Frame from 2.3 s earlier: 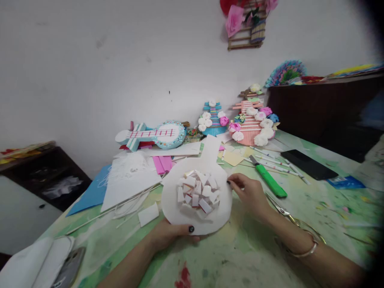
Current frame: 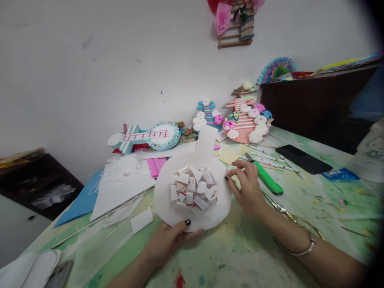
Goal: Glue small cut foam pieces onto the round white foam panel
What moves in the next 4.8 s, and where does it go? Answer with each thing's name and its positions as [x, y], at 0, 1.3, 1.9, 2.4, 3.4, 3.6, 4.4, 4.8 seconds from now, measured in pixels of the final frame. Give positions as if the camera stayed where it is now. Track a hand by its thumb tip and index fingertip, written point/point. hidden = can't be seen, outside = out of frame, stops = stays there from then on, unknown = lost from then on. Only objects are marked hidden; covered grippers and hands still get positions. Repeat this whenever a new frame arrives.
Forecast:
round white foam panel with small foam pieces: [193, 188] [178, 179] [188, 181] [189, 182] [196, 191] [197, 191] [199, 193] [191, 185]
left hand: [190, 220]/[189, 200] [179, 207]/[176, 190] [185, 214]/[186, 195] [186, 214]/[186, 195] [192, 220]/[194, 205] [192, 222]/[195, 210] [193, 224]/[195, 210] [186, 214]/[186, 200]
right hand: [230, 178]/[230, 177] [226, 226]/[224, 229] [220, 194]/[219, 198] [220, 194]/[219, 197] [224, 196]/[212, 192] [224, 198]/[213, 193] [226, 196]/[218, 192] [235, 184]/[227, 179]

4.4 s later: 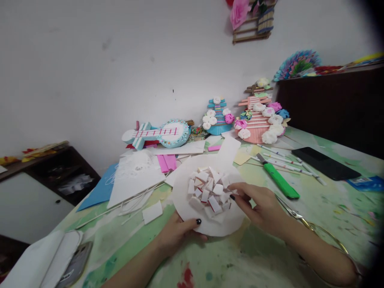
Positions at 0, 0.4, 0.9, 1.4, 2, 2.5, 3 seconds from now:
round white foam panel with small foam pieces: [209, 191] [201, 183] [190, 178] [204, 178] [199, 176] [187, 172] [114, 161]
left hand: [202, 221]/[204, 208] [195, 210]/[195, 197] [187, 201]/[187, 190] [195, 210]/[198, 199] [198, 210]/[199, 200] [187, 202]/[186, 189] [131, 181]/[129, 173]
right hand: [237, 196]/[229, 191] [247, 184]/[239, 179] unknown

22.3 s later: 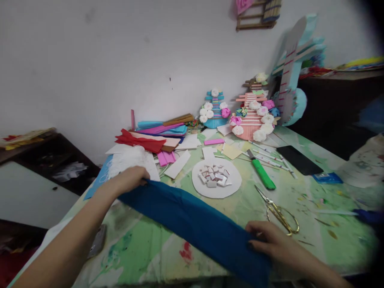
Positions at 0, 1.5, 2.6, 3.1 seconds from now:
dark blue crepe paper sheet: [192, 222] [174, 189] [176, 205] [181, 202]
left hand: [145, 183]/[145, 186] [186, 158]/[182, 149] [171, 187]/[167, 187] unknown
right hand: [251, 243]/[245, 242] [191, 207]/[186, 197] [186, 206]/[182, 195] [190, 190]/[194, 187]

